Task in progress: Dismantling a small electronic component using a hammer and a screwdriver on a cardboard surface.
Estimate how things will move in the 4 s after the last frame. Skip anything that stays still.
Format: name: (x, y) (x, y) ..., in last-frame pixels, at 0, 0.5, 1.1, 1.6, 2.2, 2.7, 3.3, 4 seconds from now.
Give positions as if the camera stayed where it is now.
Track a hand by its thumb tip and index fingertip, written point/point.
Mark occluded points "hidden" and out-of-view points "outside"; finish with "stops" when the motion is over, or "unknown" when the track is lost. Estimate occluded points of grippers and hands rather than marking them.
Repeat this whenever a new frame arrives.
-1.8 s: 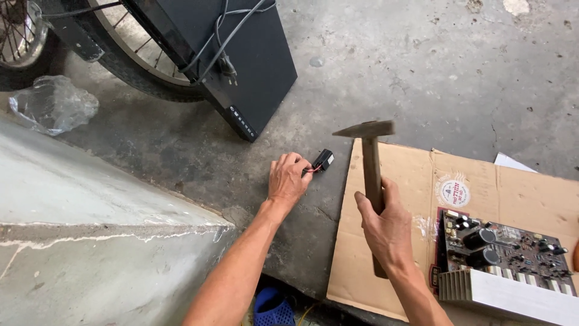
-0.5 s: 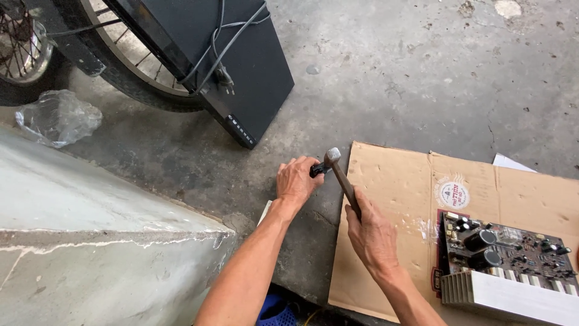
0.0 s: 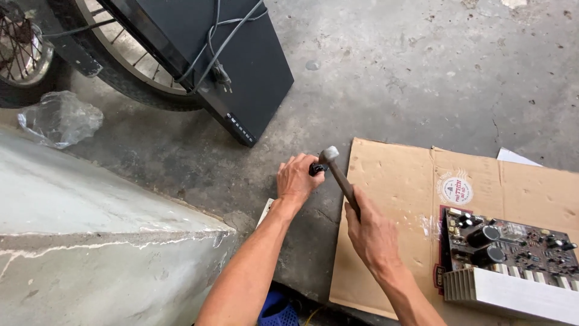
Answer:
wooden-handled hammer: (344, 184) (356, 170) (368, 159) (366, 170) (393, 198) stops
small black component with wires: (317, 168) (321, 166) (321, 165) (323, 165) (332, 184) (333, 203) (336, 209) (317, 181)
left hand: (320, 174)/(317, 165) (318, 174)/(316, 163) (320, 174)/(315, 165) (324, 174)/(317, 166) (335, 198)/(325, 185) (334, 229)/(334, 199) (333, 224)/(338, 194) (316, 194)/(309, 179)
right hand: (347, 206)/(350, 190) (348, 197)/(366, 168) (359, 184)/(375, 157) (361, 193)/(372, 174) (323, 189)/(332, 175) (335, 220)/(329, 200) (342, 224)/(337, 197) (354, 197)/(359, 178)

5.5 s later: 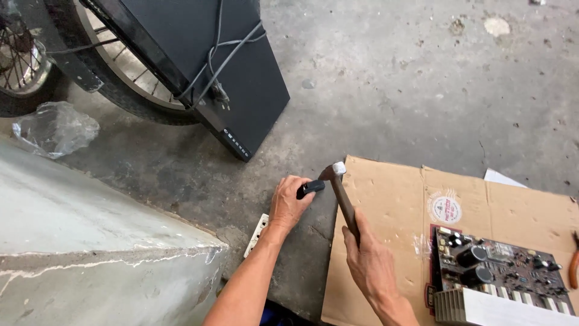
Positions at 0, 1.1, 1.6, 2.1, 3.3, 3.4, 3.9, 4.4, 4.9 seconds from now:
wooden-handled hammer: (346, 205) (360, 206) (376, 204) (380, 224) (380, 224) (380, 224) (380, 224) (381, 237) (357, 204)
small black component with wires: (311, 187) (317, 186) (318, 193) (331, 214) (326, 224) (327, 226) (320, 206) (310, 184) (310, 182)
left hand: (312, 193)/(312, 183) (313, 197)/(311, 185) (317, 203)/(311, 191) (326, 225)/(324, 206) (331, 239)/(328, 215) (328, 238)/(327, 217) (322, 214)/(320, 198) (316, 189)/(309, 174) (308, 189)/(312, 175)
right hand: (345, 233)/(352, 209) (356, 233)/(368, 208) (367, 220)/(369, 206) (330, 216)/(335, 192) (327, 240)/(325, 210) (328, 240)/(325, 213) (329, 235)/(335, 201) (366, 240)/(372, 243) (345, 229)/(354, 203)

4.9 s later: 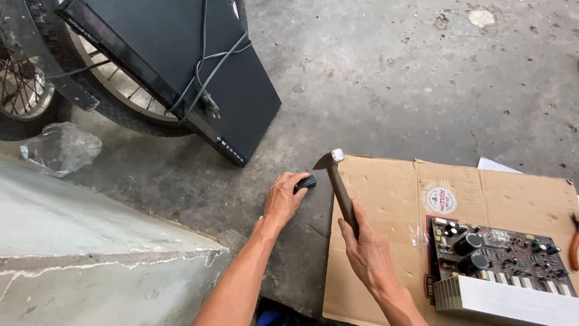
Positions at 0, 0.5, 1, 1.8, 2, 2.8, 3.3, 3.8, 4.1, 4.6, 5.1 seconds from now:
wooden-handled hammer: (343, 197) (337, 203) (348, 186) (337, 198) (342, 191) (369, 212) (366, 215) (375, 226) (373, 218) stops
small black component with wires: (306, 183) (303, 184) (303, 181) (302, 181) (301, 178) (311, 191) (314, 188) (320, 195) (343, 221) (336, 220) (327, 227)
left hand: (305, 190)/(308, 175) (301, 184)/(300, 175) (301, 183)/(297, 172) (300, 183)/(301, 180) (301, 183)/(298, 177) (307, 201)/(312, 186) (311, 199)/(310, 180) (314, 198)/(319, 191) (327, 225)/(344, 223) (343, 234)/(332, 206) (339, 240)/(331, 218)
right hand: (341, 225)/(349, 199) (337, 229)/(342, 208) (340, 213)/(357, 184) (334, 222)/(342, 201) (340, 216)/(347, 199) (366, 228)/(364, 218) (364, 231)/(360, 221) (372, 233)/(379, 244) (354, 210)/(335, 205) (349, 220)/(334, 204) (338, 232)/(329, 214)

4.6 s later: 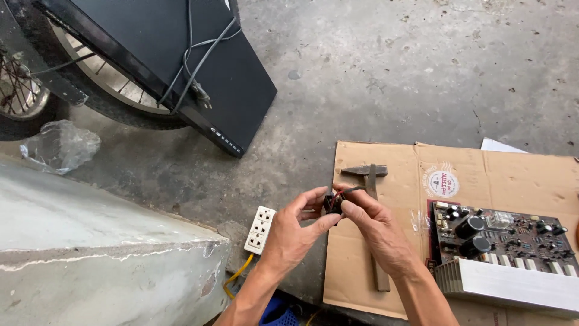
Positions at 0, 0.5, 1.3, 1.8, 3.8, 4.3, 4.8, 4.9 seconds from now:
small black component with wires: (332, 204) (323, 211) (321, 213) (324, 173) hidden (402, 243) (345, 240) (336, 239)
orange and blue screwdriver: hidden hidden hidden outside outside outside (420, 324) (409, 320)
left hand: (339, 218)/(328, 190) (336, 224)/(326, 202) (331, 221)/(330, 201) (314, 185)/(315, 177) unknown
right hand: (344, 203)/(330, 188) (334, 216)/(325, 198) (335, 215)/(326, 201) (346, 181)/(344, 179) outside outside outside/(396, 300) outside/(387, 294)

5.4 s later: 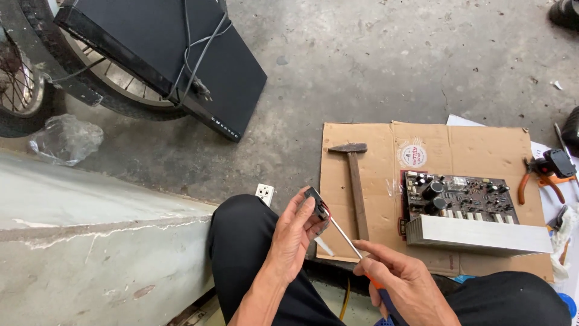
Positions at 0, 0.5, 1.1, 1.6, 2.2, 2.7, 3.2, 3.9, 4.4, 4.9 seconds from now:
wooden-handled hammer: (357, 192) (357, 192) (357, 192) (357, 192) (357, 192) (357, 192) (357, 192) (351, 173) (303, 170) (292, 175)
small black component with wires: (316, 204) (302, 201) (293, 191) (296, 188) (310, 181) (281, 166) (272, 150) (282, 154) (279, 160) (275, 159)
orange and blue screwdriver: (365, 264) (342, 256) (316, 229) (312, 220) (333, 235) (341, 250) (256, 282) stops
left hand: (310, 201)/(312, 188) (287, 180)/(308, 189) (277, 176)/(295, 179) (277, 175)/(297, 173) (324, 189)/(317, 166) (279, 160)/(282, 163) (263, 143)/(282, 149) (291, 156)/(281, 151) (291, 162)/(278, 159) (288, 163)/(277, 158)
right hand: (368, 260)/(354, 242) (336, 248)/(328, 232) (313, 238)/(307, 224) (311, 238)/(306, 223) (327, 242)/(326, 217) (338, 261)/(335, 240) (343, 215)/(345, 201) (346, 181)/(355, 176) (300, 189)/(307, 162) (297, 194)/(295, 171)

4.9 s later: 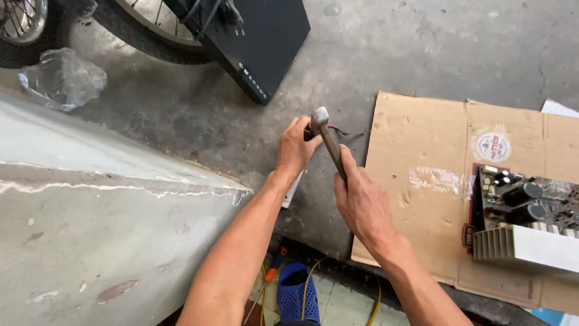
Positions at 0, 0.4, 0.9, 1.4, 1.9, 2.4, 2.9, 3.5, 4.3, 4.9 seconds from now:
wooden-handled hammer: (334, 152) (336, 153) (342, 155) (340, 157) (371, 148) (355, 149) (341, 151) (342, 155) (344, 149) (377, 144)
left hand: (324, 139)/(312, 131) (327, 138)/(319, 122) (327, 138)/(318, 121) (324, 138)/(319, 126) (323, 139)/(319, 126) (322, 138)/(318, 125) (323, 139)/(318, 126) (323, 141)/(317, 128) (323, 140)/(319, 127) (322, 139)/(321, 125)
right hand: (338, 177)/(340, 147) (340, 180)/(341, 150) (340, 180)/(343, 149) (340, 183)/(347, 150) (357, 170)/(385, 143) (354, 174)/(359, 141) (346, 179)/(349, 149) (344, 178)/(350, 149) (344, 173)/(348, 153) (363, 169)/(390, 139)

